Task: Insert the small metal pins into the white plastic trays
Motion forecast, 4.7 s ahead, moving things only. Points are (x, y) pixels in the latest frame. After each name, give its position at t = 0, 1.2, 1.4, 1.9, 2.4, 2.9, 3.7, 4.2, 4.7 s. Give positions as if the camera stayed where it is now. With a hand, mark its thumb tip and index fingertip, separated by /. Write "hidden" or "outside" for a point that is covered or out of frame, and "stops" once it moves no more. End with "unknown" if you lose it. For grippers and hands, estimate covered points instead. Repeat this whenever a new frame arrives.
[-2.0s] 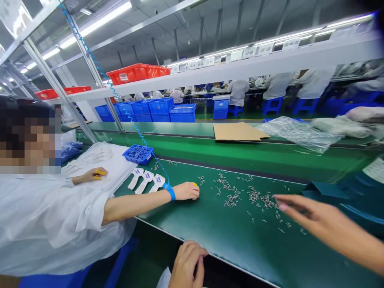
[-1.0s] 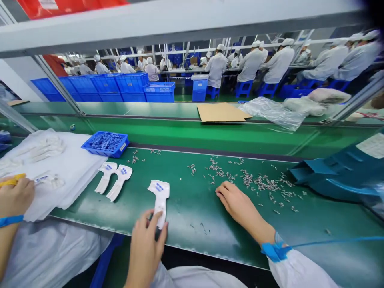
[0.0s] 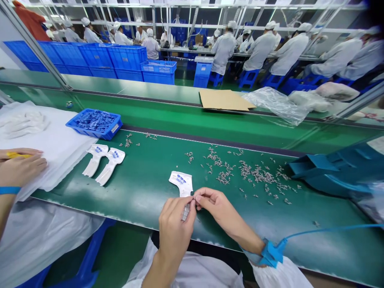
left hand: (191, 202)/(195, 200) (189, 213)/(185, 194) (188, 213)/(185, 193) (187, 210)/(184, 193) (189, 209)/(188, 193) (195, 209)/(200, 209) (188, 210)/(188, 198) stops
right hand: (194, 195)/(194, 202) (186, 198)/(189, 204) (187, 198)/(189, 204) (207, 192)/(205, 193) (237, 189)/(236, 191) (202, 208)/(195, 200) (193, 198)/(187, 188) (192, 199)/(187, 193) (191, 198)/(195, 184)

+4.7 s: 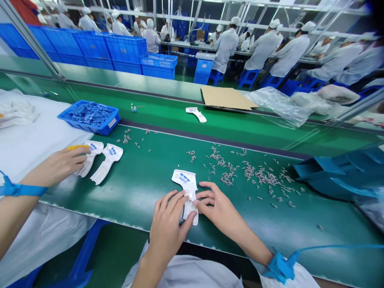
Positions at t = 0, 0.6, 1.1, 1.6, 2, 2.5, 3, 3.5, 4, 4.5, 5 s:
white plastic tray with blue buttons: (189, 190) (200, 154) (204, 111) (316, 129) stops
white plastic tray with blue buttons: (108, 161) (108, 161) (149, 181) (178, 195) (196, 204) (196, 204) (196, 204) (196, 204) (196, 204) (196, 204) (205, 207)
pile of small metal pins: (249, 174) (249, 174) (249, 174) (249, 174) (244, 168) (233, 160) (252, 161) (236, 157) (236, 155) (218, 154) (223, 154)
left hand: (191, 211)/(191, 198) (130, 179)/(125, 169) unknown
right hand: (194, 200)/(197, 185) (200, 158)/(204, 150) (202, 120)/(204, 116) (275, 191)/(287, 181) (242, 179)/(253, 167) (212, 160)/(220, 148) (286, 196)/(306, 192) (249, 163)/(266, 158) (243, 153)/(256, 149) (244, 150)/(252, 147) (235, 184)/(229, 182)

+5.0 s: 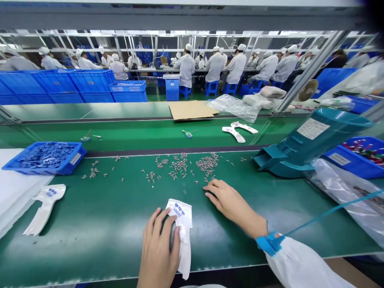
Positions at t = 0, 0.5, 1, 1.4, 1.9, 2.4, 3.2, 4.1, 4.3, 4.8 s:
white plastic tray with blue buttons: (182, 228) (186, 224) (187, 221) (186, 221) (185, 221) (185, 220) (180, 220) stops
left hand: (175, 230)/(177, 218) (185, 257)/(187, 225) (195, 250)/(189, 218) (194, 249)/(189, 219) (193, 248)/(190, 219) (194, 247)/(189, 219) (188, 237)/(190, 221) (196, 243)/(192, 220) (198, 248)/(193, 220) (198, 247)/(193, 219)
right hand: (209, 193)/(205, 192) (198, 215)/(192, 212) (191, 226)/(186, 221) (192, 228)/(188, 220) (193, 227)/(187, 223) (194, 224)/(190, 220) (205, 211)/(202, 207) (196, 228)/(197, 234) (197, 229)/(198, 236) (199, 228)/(199, 229)

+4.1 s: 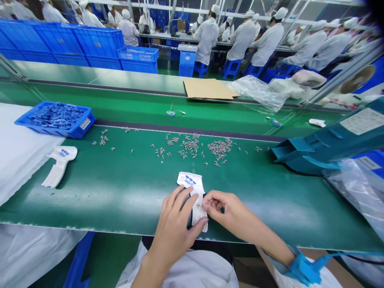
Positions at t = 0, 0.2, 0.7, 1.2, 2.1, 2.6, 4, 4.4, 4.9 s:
white plastic tray with blue buttons: (196, 196) (196, 195) (197, 194) (193, 190) (239, 114) stops
white plastic tray with blue buttons: (61, 164) (61, 164) (61, 164) (61, 164) (73, 177) hidden (186, 187) (187, 194) (187, 194)
left hand: (201, 216)/(200, 197) (202, 220)/(200, 197) (202, 220)/(200, 196) (198, 220)/(195, 193) (98, 194)/(96, 182) unknown
right hand: (203, 204)/(203, 209) (203, 205)/(203, 211) (205, 204)/(205, 205) (195, 199)/(199, 182) (197, 120)/(195, 119) (223, 169)/(219, 166) (195, 190)/(194, 193) (192, 200)/(193, 207) (192, 199)/(194, 207)

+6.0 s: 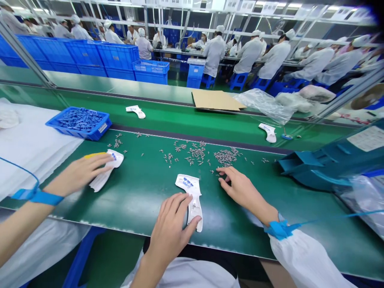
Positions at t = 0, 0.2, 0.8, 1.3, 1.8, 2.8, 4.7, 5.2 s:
white plastic tray with blue buttons: (193, 197) (192, 196) (191, 190) (190, 184) (190, 184) (191, 196) (197, 110) (197, 110)
white plastic tray with blue buttons: (108, 169) (108, 169) (108, 169) (108, 169) (108, 169) (108, 169) (144, 176) (184, 190)
left hand: (195, 217)/(194, 199) (194, 216)/(195, 200) (200, 208)/(204, 195) (211, 202)/(218, 194) (206, 202)/(211, 202) (198, 223)/(194, 197) (150, 207)/(155, 194) (189, 229)/(198, 215)
right hand: (221, 178)/(216, 174) (220, 179)/(217, 180) (222, 183)/(219, 186) (215, 198)/(209, 188) (208, 196)/(206, 190) (199, 204)/(201, 208) unknown

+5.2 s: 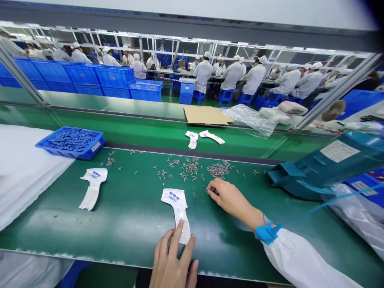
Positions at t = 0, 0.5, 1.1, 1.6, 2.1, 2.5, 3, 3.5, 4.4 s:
left hand: (187, 254)/(194, 237) (186, 250)/(193, 233) (194, 215)/(198, 207) (204, 201)/(208, 200) (197, 197)/(200, 196) (203, 195)/(203, 194) (187, 231)/(188, 214) (189, 244)/(186, 213) (190, 244)/(184, 211)
right hand: (211, 191)/(209, 192) (207, 195)/(207, 197) (207, 196)/(207, 197) (206, 199)/(207, 198) (209, 199)/(208, 198) (214, 202)/(208, 201) (203, 220)/(203, 222) (187, 226)/(186, 228) (186, 224)/(187, 221)

